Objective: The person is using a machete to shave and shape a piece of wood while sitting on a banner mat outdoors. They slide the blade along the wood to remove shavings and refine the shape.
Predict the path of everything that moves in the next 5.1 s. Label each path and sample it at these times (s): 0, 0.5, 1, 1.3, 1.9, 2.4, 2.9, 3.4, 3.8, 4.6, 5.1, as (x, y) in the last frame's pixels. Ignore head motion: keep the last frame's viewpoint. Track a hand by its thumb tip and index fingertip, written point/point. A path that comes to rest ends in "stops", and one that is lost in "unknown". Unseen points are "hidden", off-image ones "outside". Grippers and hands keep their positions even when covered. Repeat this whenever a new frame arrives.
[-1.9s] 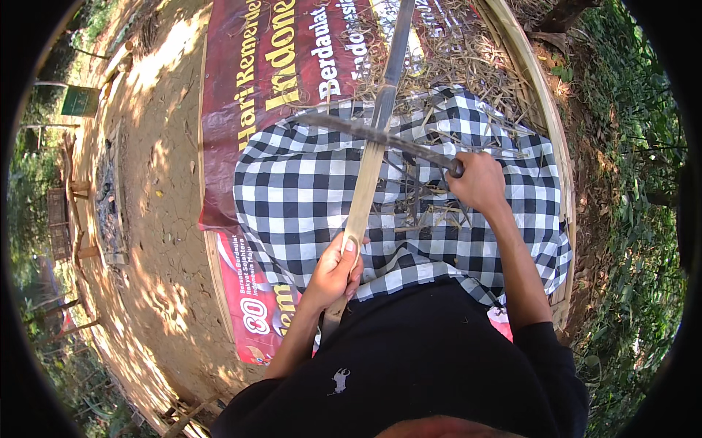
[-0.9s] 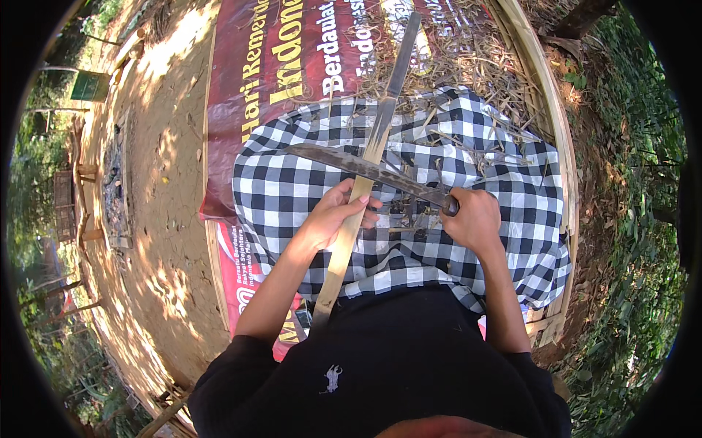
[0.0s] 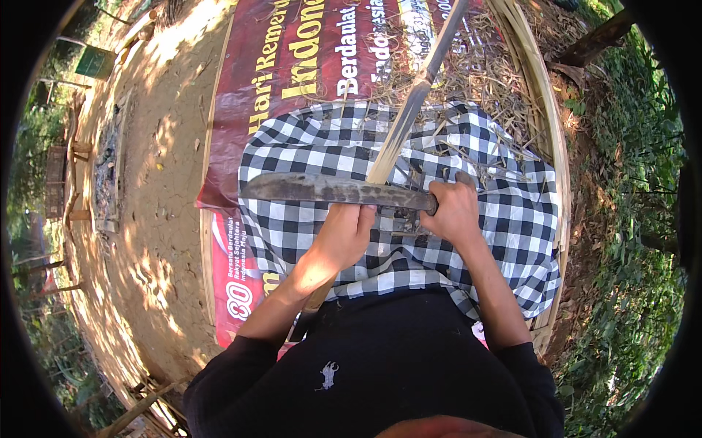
machete with a dark blade: (356, 193) (411, 129) (357, 204) (370, 209) (387, 145) (361, 178) (403, 131) (356, 185) (451, 98) (354, 188) (424, 102)
long bamboo strip: (383, 164) (381, 168) (376, 171) (388, 176) (361, 175) (368, 162) (376, 176) (369, 162) (376, 180) (384, 161) (381, 176)
left hand: (372, 199)/(371, 206) (369, 216)/(363, 225) (363, 221)/(364, 229) (368, 226)/(370, 228) (352, 230)/(354, 239) (354, 214)/(362, 225) (365, 234)/(368, 244) (355, 212)/(364, 223) (362, 239)/(368, 247) (370, 215)/(371, 221) (365, 228)/(368, 239)
right hand: (427, 207)/(437, 200) (460, 175)/(469, 172) (426, 217)/(434, 209) (436, 206)/(443, 194) (453, 160)/(461, 156) (431, 201)/(441, 200) (456, 172)/(464, 170) (428, 203)/(439, 199) (468, 161)/(475, 162) (426, 205)/(436, 198) (461, 160)/(469, 162)

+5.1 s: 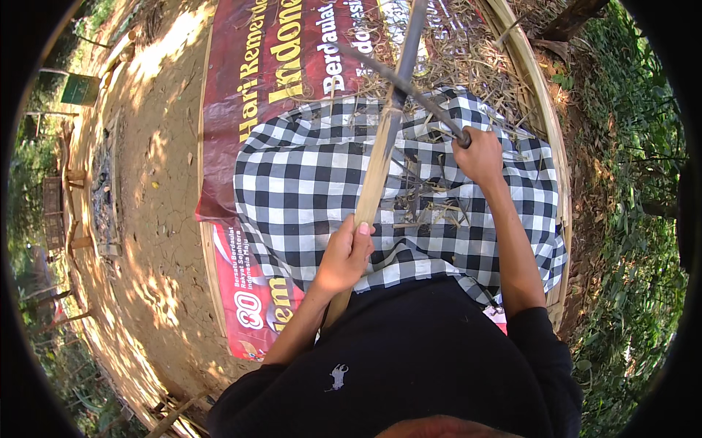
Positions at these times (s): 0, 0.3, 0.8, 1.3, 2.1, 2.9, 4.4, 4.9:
machete with a dark blade: (411, 91) (351, 179) (376, 162) (359, 142) (405, 100) (476, 111) (291, 187) (380, 175)
long bamboo strip: (376, 170) (365, 161) (365, 170) (361, 164) (347, 174) (358, 180) (278, 263) (369, 150)
left hand: (365, 224)/(369, 235) (356, 218)/(364, 228) (360, 224)/(365, 233) (350, 219)/(362, 228) (334, 223)/(352, 238) (340, 231)/(360, 232) (280, 270)/(292, 264) (356, 175)/(374, 178)
right hand: (455, 145)/(463, 147) (423, 192)/(431, 184) (441, 159)/(446, 152) (437, 164)/(446, 163) (456, 156)/(463, 157) (475, 143)/(481, 149) (356, 195)/(369, 191) (456, 206)/(470, 201)

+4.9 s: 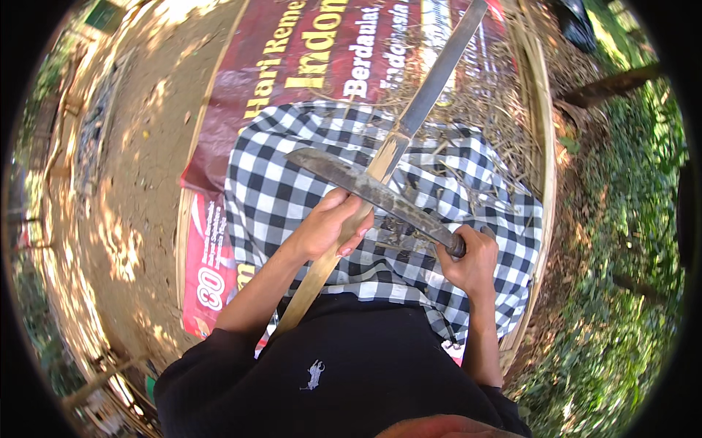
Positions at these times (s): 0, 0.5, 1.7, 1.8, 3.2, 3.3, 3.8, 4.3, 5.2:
machete with a dark blade: (378, 195) (368, 188) (388, 191) (387, 190) (357, 191) (385, 166) (432, 143) (375, 189) (468, 114)
long bamboo strip: (378, 170) (394, 176) (396, 171) (396, 170) (384, 177) (384, 185) (389, 188) (397, 182) (376, 186)
left hand: (360, 191)/(375, 199) (376, 193)/(389, 205) (381, 199)/(391, 211) (380, 198)/(391, 210) (367, 211)/(373, 221) (371, 218)/(374, 225) (370, 221)/(374, 231) (379, 222)/(374, 229) (359, 226)/(353, 232)
right hand: (443, 243)/(458, 242) (432, 242)/(445, 237) (449, 205)/(456, 194) (449, 204)/(456, 194) (429, 210)/(436, 209) (441, 198)/(450, 197) (448, 189)/(455, 192) (436, 209)/(443, 204) (482, 183)/(487, 188)

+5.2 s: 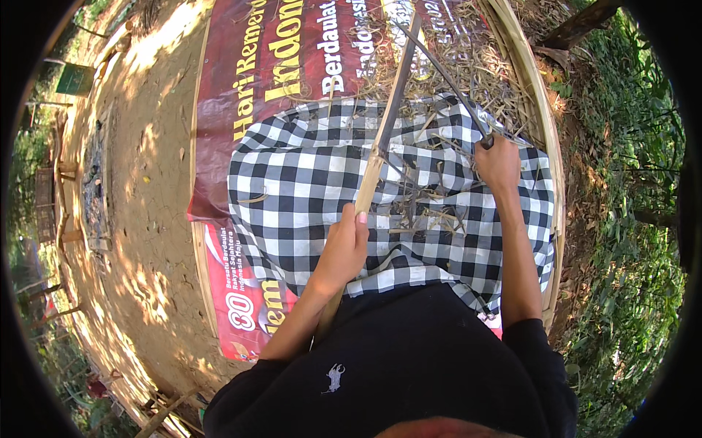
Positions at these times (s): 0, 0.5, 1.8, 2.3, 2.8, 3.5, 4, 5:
machete with a dark blade: (448, 79) (360, 186) (419, 98) (381, 172) (443, 77) (461, 75) (372, 187) (372, 193)
long bamboo strip: (373, 173) (385, 163) (367, 171) (378, 159) (364, 175) (369, 176) (363, 172) (389, 173)
left hand: (365, 216)/(361, 224) (375, 204)/(374, 209) (358, 209)/(370, 217) (368, 206)/(378, 213) (353, 210)/(365, 222) (353, 219)/(369, 232) (346, 195)/(356, 195) (387, 203)/(395, 218)
right hand: (479, 144)/(486, 149) (432, 195)/(439, 186) (455, 161)/(463, 167) (450, 180)/(457, 173) (472, 143)/(479, 146) (483, 144)/(492, 148) (448, 206)/(452, 198) (452, 215)/(458, 207)

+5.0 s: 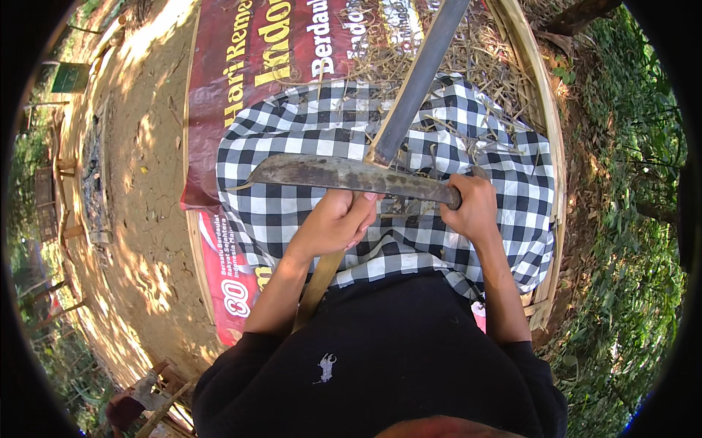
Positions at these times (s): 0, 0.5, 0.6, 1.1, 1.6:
machete with a dark blade: (362, 177) (358, 188) (357, 188) (522, 80) (342, 164)
long bamboo strip: (377, 157) (373, 164) (370, 164) (338, 166) (354, 146)
left hand: (374, 187)/(384, 203) (374, 202)/(376, 218) (371, 203)/(373, 218) (341, 191)/(354, 202) (356, 176)/(367, 197)
right hand: (446, 200)/(453, 192) (441, 192)/(445, 176) (436, 187)/(442, 172) (520, 125)/(524, 133) (430, 182)/(438, 170)

